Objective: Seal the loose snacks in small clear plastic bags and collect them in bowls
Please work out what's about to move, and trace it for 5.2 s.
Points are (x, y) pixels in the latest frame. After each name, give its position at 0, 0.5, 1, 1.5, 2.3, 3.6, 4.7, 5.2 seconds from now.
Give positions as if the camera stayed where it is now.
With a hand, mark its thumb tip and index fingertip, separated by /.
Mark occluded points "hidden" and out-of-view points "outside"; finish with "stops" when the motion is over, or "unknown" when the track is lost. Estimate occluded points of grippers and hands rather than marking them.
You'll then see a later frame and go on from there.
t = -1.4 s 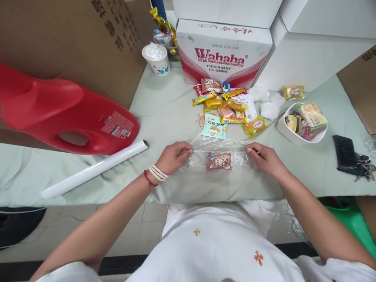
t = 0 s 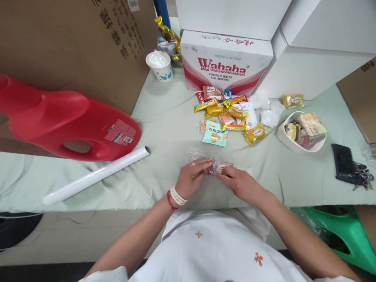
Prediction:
brown snack packet: (218, 168) (218, 166) (222, 167) (226, 166) (251, 158) (304, 116) stops
clear plastic bag: (218, 166) (221, 165) (229, 165) (232, 167) (253, 157) (304, 116) stops
clear plastic bag: (270, 118) (270, 118) (270, 118) (270, 118) (270, 118) (267, 119) (239, 156) (245, 158)
left hand: (204, 170)/(214, 167) (202, 163)/(199, 160) (221, 169)/(229, 168) (223, 168)/(218, 158) (248, 191)/(261, 164) (177, 190)/(178, 181) (236, 159)/(231, 163) (230, 157)/(225, 163)
right hand: (225, 179)/(214, 178) (224, 180)/(212, 178) (225, 178)/(216, 179) (243, 170)/(242, 171) (257, 168)/(251, 165) (270, 119)/(271, 119) (254, 153)/(249, 153) (266, 158)/(264, 162)

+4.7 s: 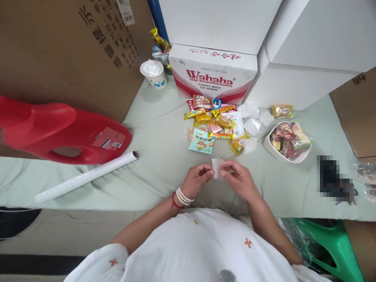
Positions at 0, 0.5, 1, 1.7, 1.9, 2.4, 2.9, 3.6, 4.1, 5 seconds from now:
clear plastic bag: (218, 168) (225, 169) (226, 171) (217, 169) (223, 172) (211, 168) (215, 172) (226, 168) (230, 167) (220, 163)
left hand: (215, 170)/(212, 172) (210, 167)/(206, 172) (224, 175)/(221, 168) (209, 163)/(206, 166) (197, 157)/(193, 160) (201, 158)/(197, 161) (192, 167)/(194, 164) (210, 165)/(208, 170) (209, 164)/(209, 166) (204, 158)/(206, 163)
right hand: (230, 166)/(228, 165) (243, 171)/(243, 174) (238, 171)/(239, 173) (225, 169)/(227, 172) (238, 173)/(241, 176) (214, 180)/(216, 171) (230, 163)/(232, 167) (233, 176)/(232, 174) (244, 169)/(243, 170) (240, 173)/(239, 173)

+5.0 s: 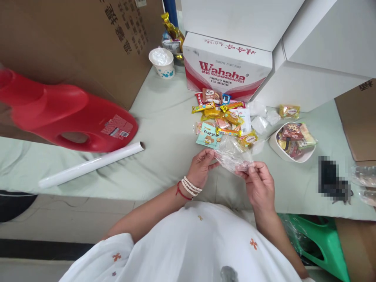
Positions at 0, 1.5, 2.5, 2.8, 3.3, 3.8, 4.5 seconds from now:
clear plastic bag: (231, 157) (225, 169) (234, 176) (223, 158) (220, 159) (221, 158) (220, 173)
left hand: (217, 152)/(216, 157) (214, 165)/(209, 163) (238, 170)/(237, 173) (212, 160)/(203, 160) (213, 145)/(204, 149) (218, 161)/(206, 169) (217, 162)/(209, 170)
right hand: (251, 168)/(248, 168) (243, 157)/(245, 158) (238, 168)/(234, 168) (244, 158)/(244, 158) (229, 180)/(224, 177) (225, 168)/(225, 162) (232, 172)/(230, 173)

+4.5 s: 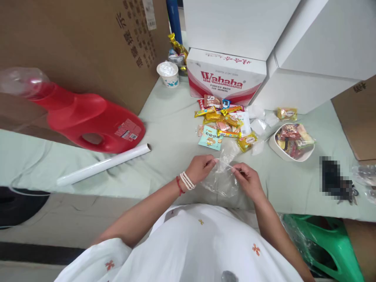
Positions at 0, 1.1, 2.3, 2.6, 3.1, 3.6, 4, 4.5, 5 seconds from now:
clear plastic bag: (222, 172) (215, 176) (223, 177) (216, 176) stops
pink snack packet: (223, 126) (223, 126) (223, 126) (221, 125) (225, 127) (203, 130) (220, 129) hidden hidden
left hand: (218, 160)/(211, 168) (202, 155)/(197, 142) (193, 166)/(194, 158) (196, 172)/(205, 173) (197, 170)/(199, 159) (200, 179)/(195, 159) (193, 172)/(196, 160) (193, 172)/(192, 158) (200, 178)/(195, 160)
right hand: (232, 169)/(231, 171) (223, 158)/(222, 162) (241, 151)/(244, 147) (224, 125)/(227, 124) (230, 134)/(233, 130) (213, 133)/(208, 128) (228, 134)/(224, 130) (208, 135)/(206, 128) (204, 133)/(209, 127)

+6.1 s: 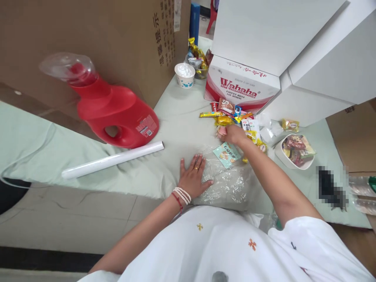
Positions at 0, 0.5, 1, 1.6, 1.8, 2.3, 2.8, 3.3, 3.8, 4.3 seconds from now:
clear plastic bag: (228, 182) (228, 182) (228, 182) (223, 173) (223, 165) (223, 167) (217, 169) (229, 169) (228, 169) (234, 172)
pink snack packet: hidden (221, 174) (228, 170) (233, 170) (233, 170) (233, 170) (229, 168) (235, 170) (232, 170) (239, 172)
left hand: (212, 179)/(206, 159) (213, 184)/(210, 163) (200, 186)/(207, 172) (196, 178)/(200, 180) (203, 158)/(200, 160) (207, 157)/(198, 135) (204, 161)/(204, 158) (226, 168)/(228, 170) (226, 168)/(223, 166) (238, 178)/(235, 174)
right hand: (220, 137)/(226, 133) (224, 180)/(223, 174) (229, 176)/(227, 168) (248, 189)/(241, 189) (250, 167)/(246, 167) (233, 151)/(228, 151) (234, 179)/(224, 176) (238, 179)/(229, 174) (242, 170)/(239, 170) (237, 182)/(237, 170)

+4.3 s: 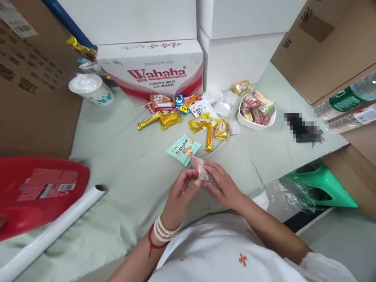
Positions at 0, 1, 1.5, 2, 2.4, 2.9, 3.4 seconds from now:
clear plastic bag: (201, 170) hidden hidden (264, 112) stops
pink snack packet: (201, 170) hidden hidden (264, 112) stops
white paper cup with blue print: (92, 90) (92, 90) (89, 90) (152, 146) (178, 180) (176, 182) (189, 176)
wad of folded plastic bags: (86, 84) (86, 84) (82, 84) (151, 146) (166, 162) (186, 183) (233, 88)
left hand: (198, 180)/(198, 175) (137, 172)/(137, 170) (97, 96)/(97, 94) (148, 164)/(155, 158) (174, 208)/(178, 198) (171, 202)/(171, 192) (179, 199)/(187, 195)

